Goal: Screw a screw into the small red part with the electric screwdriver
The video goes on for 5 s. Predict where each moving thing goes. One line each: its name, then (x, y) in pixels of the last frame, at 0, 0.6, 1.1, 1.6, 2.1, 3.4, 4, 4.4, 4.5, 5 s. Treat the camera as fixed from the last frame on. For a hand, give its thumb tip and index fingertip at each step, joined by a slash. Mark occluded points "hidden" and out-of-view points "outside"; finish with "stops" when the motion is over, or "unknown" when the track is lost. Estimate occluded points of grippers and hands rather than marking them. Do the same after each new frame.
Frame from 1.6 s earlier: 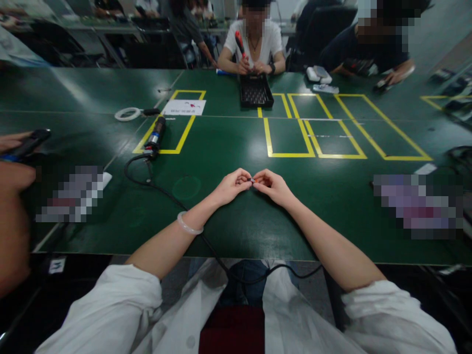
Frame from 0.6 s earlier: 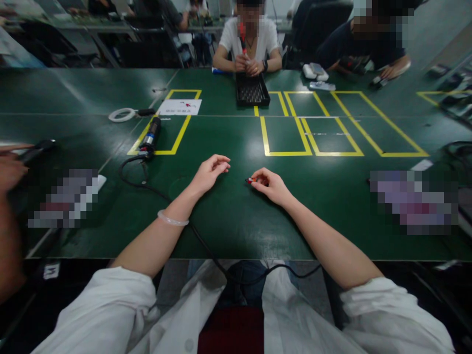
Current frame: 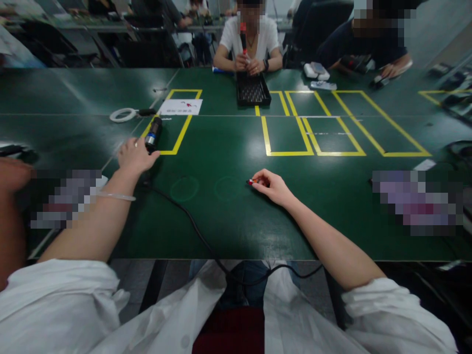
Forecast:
black corded electric screwdriver: (153, 135) (153, 133) (163, 139) (222, 158) (249, 167) (205, 152) (147, 135) (146, 132) (146, 133) (144, 138)
small red part: (251, 182) (251, 181) (249, 182) (250, 181) (249, 185) (198, 173) (143, 152) (145, 149) (146, 150) (186, 163)
left hand: (161, 153)/(146, 143) (160, 155)/(143, 146) (177, 160)/(162, 149) (229, 183)/(222, 163) (249, 195)/(247, 172) (207, 172)/(199, 156) (153, 153)/(141, 145) (151, 151)/(139, 146) (152, 150)/(139, 148) (172, 139)/(176, 141)

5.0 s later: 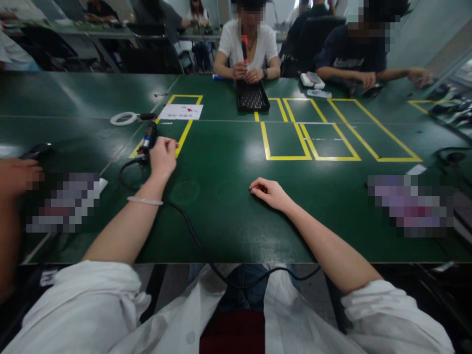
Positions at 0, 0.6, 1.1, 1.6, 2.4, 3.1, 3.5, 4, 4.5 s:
small red part: (187, 167) (249, 188) stops
left hand: (174, 144)/(177, 146) (251, 187)/(253, 188) (249, 185)/(249, 184) stops

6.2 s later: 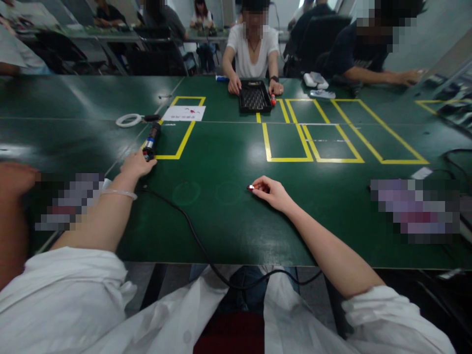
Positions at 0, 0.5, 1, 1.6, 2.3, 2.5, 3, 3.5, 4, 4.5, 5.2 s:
black corded electric screwdriver: (153, 140) (151, 140) (165, 144) (236, 163) (247, 167) (247, 167) (247, 167) (243, 166) (184, 150) (140, 140) (141, 143)
small red part: (251, 187) (251, 188) (250, 187) (254, 185) (252, 186) (253, 185) (250, 185) (239, 188) (179, 167) (199, 171) (229, 176)
left hand: (158, 161)/(143, 154) (157, 162)/(145, 151) (176, 165)/(166, 152) (243, 190)/(239, 172) (251, 196)/(249, 175) (253, 195)/(248, 173) (254, 187)/(247, 170) (246, 188)/(241, 169) (188, 167)/(180, 154) (144, 157)/(130, 152) unknown

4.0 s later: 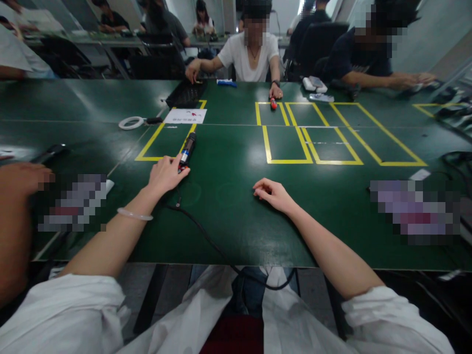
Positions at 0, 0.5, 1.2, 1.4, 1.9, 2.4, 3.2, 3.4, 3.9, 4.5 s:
black corded electric screwdriver: (187, 152) (143, 143) stops
small red part: (181, 169) (200, 173) (230, 178) (240, 180) (249, 190) (252, 192) stops
left hand: (189, 169)/(181, 157) (146, 159)/(132, 154) unknown

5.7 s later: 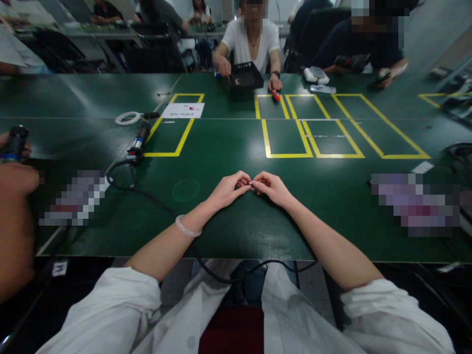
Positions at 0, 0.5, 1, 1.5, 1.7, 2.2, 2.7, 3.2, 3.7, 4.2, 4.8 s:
black corded electric screwdriver: (139, 141) (139, 141) (139, 141) (139, 141) (139, 141) (139, 141) (139, 141) (140, 140) (210, 153) (245, 163) (244, 162)
left hand: (252, 187)/(251, 183) (252, 187)/(251, 184) (252, 183)/(251, 187) (250, 190)/(253, 186) (250, 187)/(252, 183) (252, 187)/(251, 184) (176, 151)/(160, 136) (152, 159)/(141, 149) (221, 176)/(213, 160) (249, 190)/(246, 168) (250, 189)/(247, 168)

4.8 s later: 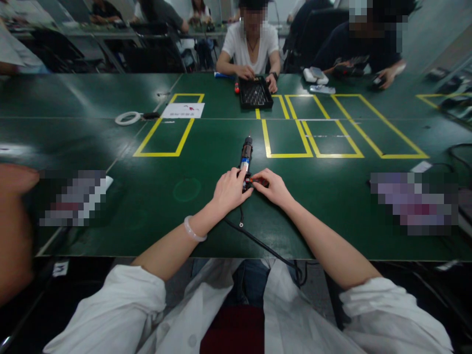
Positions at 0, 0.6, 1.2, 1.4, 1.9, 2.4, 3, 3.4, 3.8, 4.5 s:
black corded electric screwdriver: (245, 162) (248, 161) (196, 149) (171, 144) (140, 138) stops
small red part: (249, 181) (241, 181) (188, 168) (167, 161) (175, 154) (183, 146) (251, 184) stops
left hand: (251, 188)/(247, 168) (246, 183)/(244, 165) (196, 168)/(191, 154) (177, 162)/(169, 149) (145, 159)/(130, 149) (181, 141)/(182, 139) (250, 180)/(255, 173) (252, 186)/(252, 181) stops

